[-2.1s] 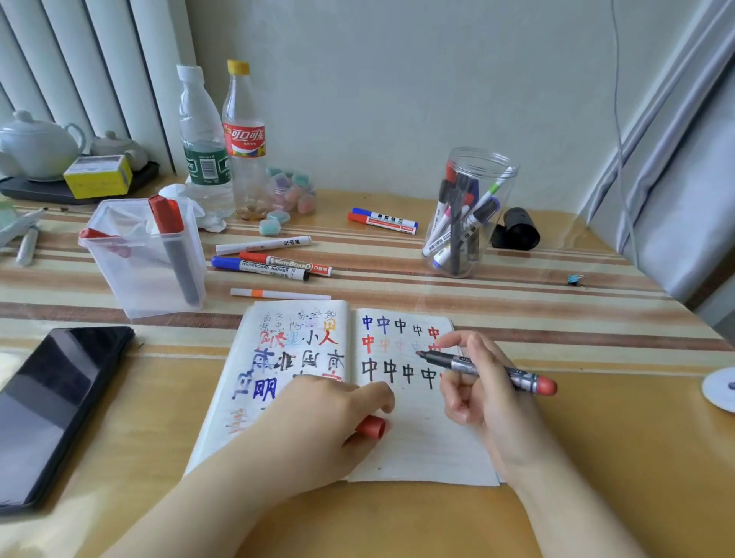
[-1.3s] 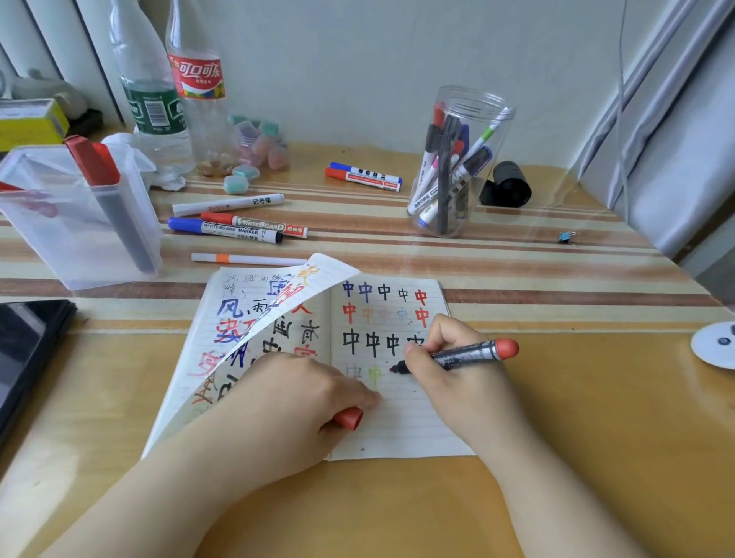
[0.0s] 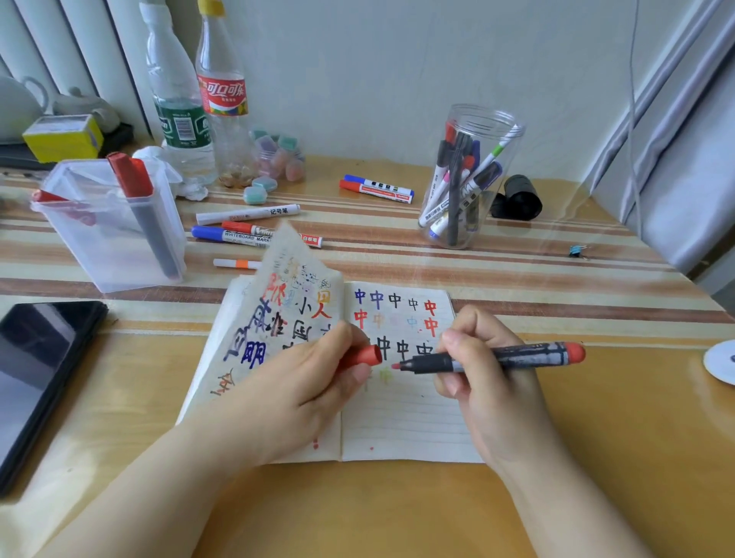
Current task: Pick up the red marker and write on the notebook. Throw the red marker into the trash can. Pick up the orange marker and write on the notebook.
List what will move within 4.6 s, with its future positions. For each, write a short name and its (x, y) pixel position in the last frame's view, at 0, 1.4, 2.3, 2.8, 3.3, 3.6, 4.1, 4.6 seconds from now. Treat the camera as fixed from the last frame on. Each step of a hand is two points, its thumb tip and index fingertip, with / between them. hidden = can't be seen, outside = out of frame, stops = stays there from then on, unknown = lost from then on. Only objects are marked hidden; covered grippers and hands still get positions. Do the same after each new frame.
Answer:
red marker with dark barrel: (491, 358) (357, 307) outside hidden hidden hidden hidden hidden
thin white marker with orange tip: (243, 265) (243, 265) (243, 265) (243, 265) (243, 265) (243, 265) (243, 265) (411, 318)
left hand: (377, 372)/(370, 369) (326, 315)/(316, 311) outside unknown
right hand: (446, 340)/(456, 367) (322, 308)/(315, 327) unknown

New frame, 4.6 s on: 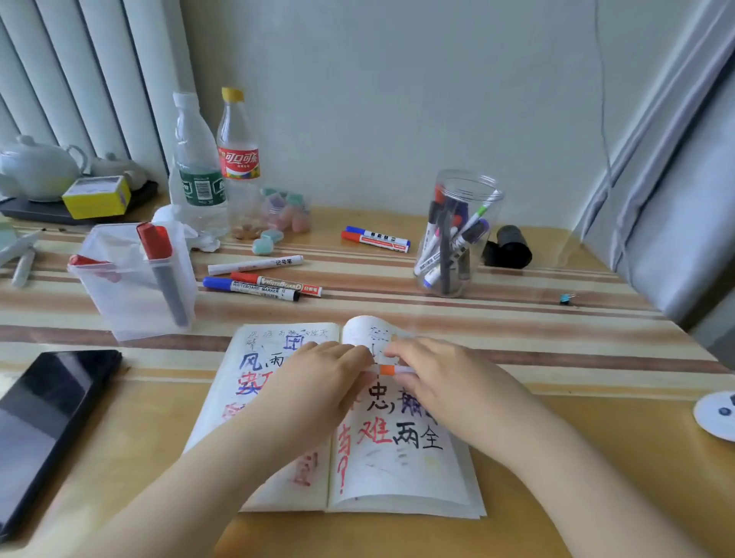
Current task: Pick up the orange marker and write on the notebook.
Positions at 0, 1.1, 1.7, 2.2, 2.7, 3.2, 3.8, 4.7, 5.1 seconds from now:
thin white marker with orange tip: (397, 369) (471, 394) (421, 443) (464, 391) (475, 398) (466, 418) (457, 422) stops
open lined notebook: (338, 420) (338, 420) (335, 405) stops
left hand: (368, 372)/(361, 382) (398, 403)/(395, 401) (382, 441)/(369, 434) (361, 445)/(341, 451) (375, 490)/(361, 492) (390, 489)/(384, 473) (389, 498)/(401, 471) (389, 498)/(397, 474) (386, 484)/(381, 477)
right hand: (393, 367)/(377, 342) (455, 368)/(423, 361) (387, 438)/(367, 410) (413, 368)/(400, 383) (416, 385)/(430, 398) (405, 402)/(426, 418) (401, 404)/(428, 423) (405, 402)/(430, 422) (406, 419)/(432, 437)

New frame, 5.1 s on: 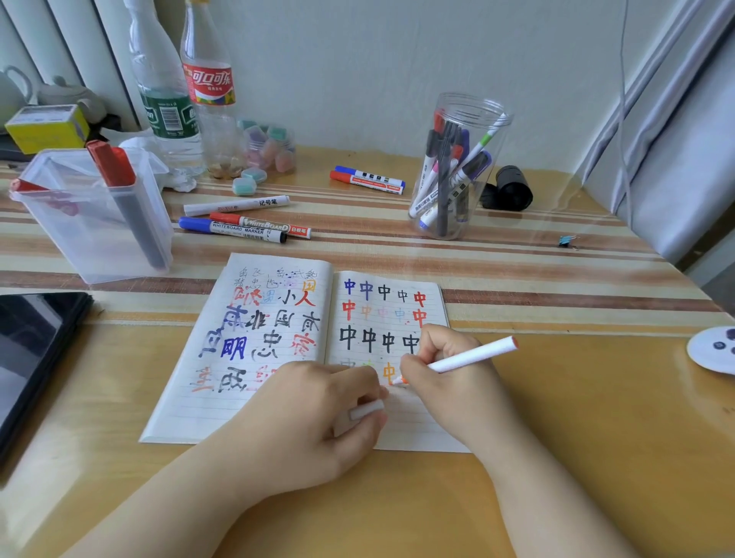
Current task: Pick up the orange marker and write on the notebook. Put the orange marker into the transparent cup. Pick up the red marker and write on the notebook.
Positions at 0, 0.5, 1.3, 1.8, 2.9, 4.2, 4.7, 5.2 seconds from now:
thin white marker with orange tip: (458, 360) (478, 350) (426, 344) hidden (483, 115) hidden hidden hidden
red marker with white barrel: (366, 183) (366, 183) (366, 183) (366, 183) (366, 183) (351, 179) (349, 180) (383, 234)
left hand: (385, 418)/(379, 412) (374, 369)/(373, 372) (376, 367)/(366, 388) (424, 304)/(382, 329) (397, 231)/(406, 228) (329, 234)/(337, 229) (326, 225)/(331, 212) (391, 302)/(371, 316)
right hand: (404, 358)/(431, 374) (402, 335)/(430, 356) (359, 332)/(395, 362) (395, 297)/(393, 302) (509, 66)/(503, 84) (357, 179)/(355, 172) (345, 174)/(348, 174) (375, 319)/(372, 306)

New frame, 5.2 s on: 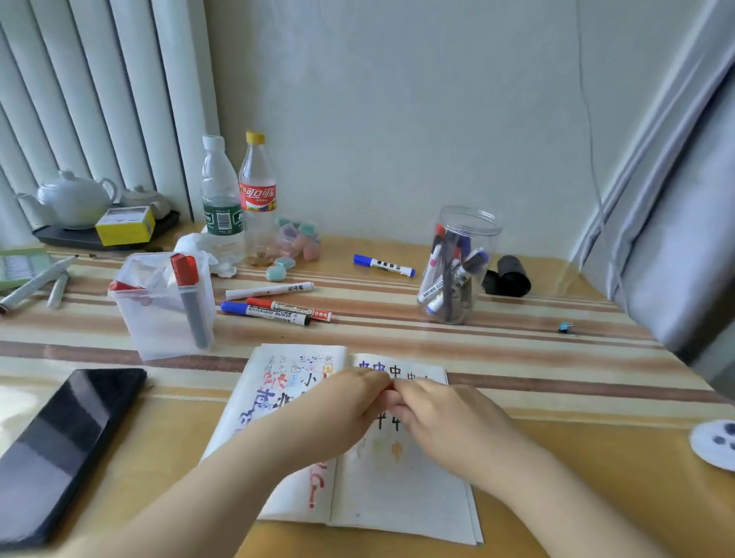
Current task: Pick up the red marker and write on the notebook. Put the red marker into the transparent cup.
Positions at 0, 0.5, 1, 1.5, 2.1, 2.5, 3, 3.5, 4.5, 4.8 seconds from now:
red marker with white barrel: (394, 322) (443, 411) (486, 448) (485, 449) (478, 451) (484, 453) (481, 452) (517, 457) (440, 438) (401, 416)
left hand: (399, 387)/(382, 399) (356, 416)/(339, 418) (437, 514)/(418, 496) (424, 518)/(408, 496) (421, 511)/(406, 498) (422, 512)/(408, 496) (418, 511)/(402, 494) (418, 505)/(405, 473) (405, 477)/(387, 484) (388, 432)/(365, 458)
right hand: (384, 404)/(382, 390) (432, 418)/(421, 355) (437, 419)/(438, 433) (437, 430)/(452, 449) (429, 432)/(450, 455) (443, 440)/(463, 462) (432, 426)/(451, 450) (464, 424)/(478, 461) (379, 436)/(409, 461) (420, 438)/(417, 447)

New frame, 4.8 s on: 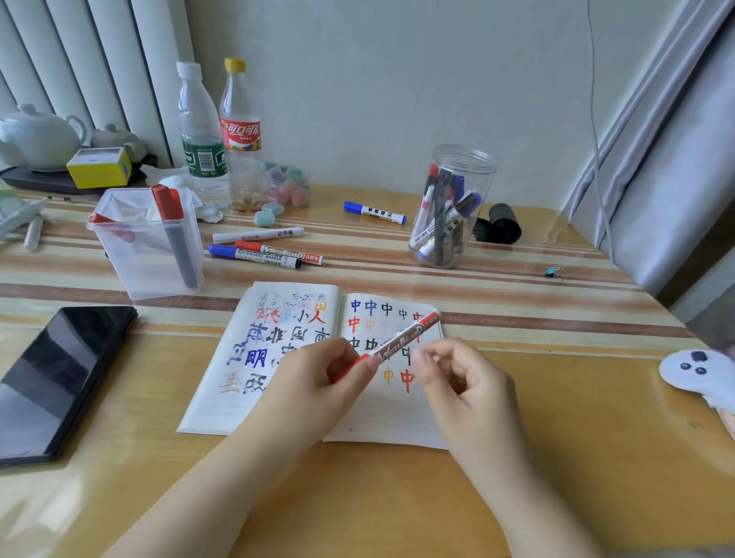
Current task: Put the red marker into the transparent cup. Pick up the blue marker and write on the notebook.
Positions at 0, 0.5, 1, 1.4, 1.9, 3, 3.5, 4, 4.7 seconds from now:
red marker with white barrel: (393, 345) (491, 229) (472, 172) (450, 205) stops
blue marker with white barrel: (374, 213) (374, 213) (374, 213) (374, 213) (374, 213) (405, 329) (370, 391) (442, 365) (501, 351)
left hand: (380, 355)/(358, 380) (443, 263)/(442, 254) (422, 249)/(421, 242) (407, 258)/(409, 250) (356, 262)/(359, 256) (402, 307)/(387, 312) (400, 398)/(380, 426) (369, 368)/(350, 386) (456, 436)/(442, 382)
right hand: (412, 357)/(408, 367) (489, 228)/(488, 225) (477, 147)/(480, 170) (474, 154)/(468, 173) (371, 217)/(363, 208) (401, 313)/(397, 298) (385, 399)/(388, 390) (435, 372)/(429, 315) (474, 320)/(456, 342)

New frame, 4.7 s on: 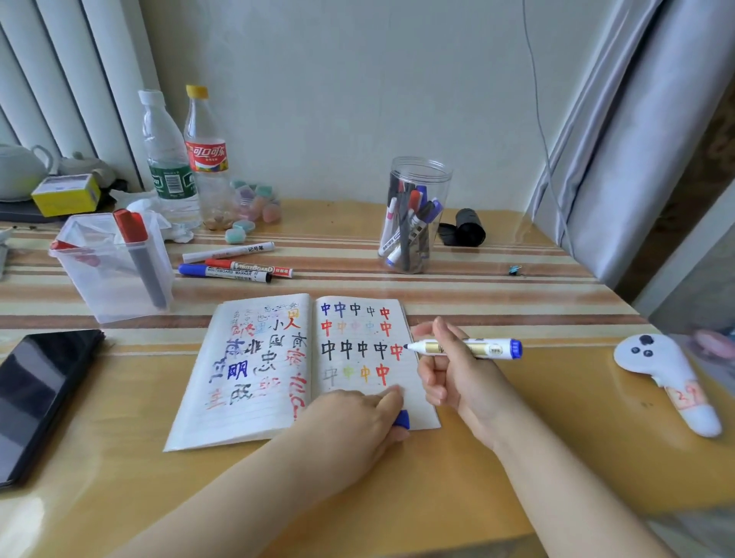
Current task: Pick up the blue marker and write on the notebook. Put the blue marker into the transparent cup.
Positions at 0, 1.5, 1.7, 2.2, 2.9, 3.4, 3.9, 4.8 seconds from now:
blue marker with white barrel: (464, 347) (455, 349) (450, 352) (455, 350) (435, 326) (424, 332) (364, 310) (446, 159)
left hand: (416, 431)/(407, 382) (411, 408)/(389, 408) (411, 408)/(389, 408) (410, 409)/(391, 410) (383, 345)/(376, 340) (378, 356)/(368, 361) (348, 311)/(340, 314) (399, 198)/(399, 195)
right hand: (429, 319)/(415, 342) (420, 347)/(440, 356) (413, 349)/(435, 359) (420, 352)/(441, 359) (399, 313)/(424, 335) (381, 328)/(333, 343) (369, 306)/(348, 340) (449, 139)/(456, 146)

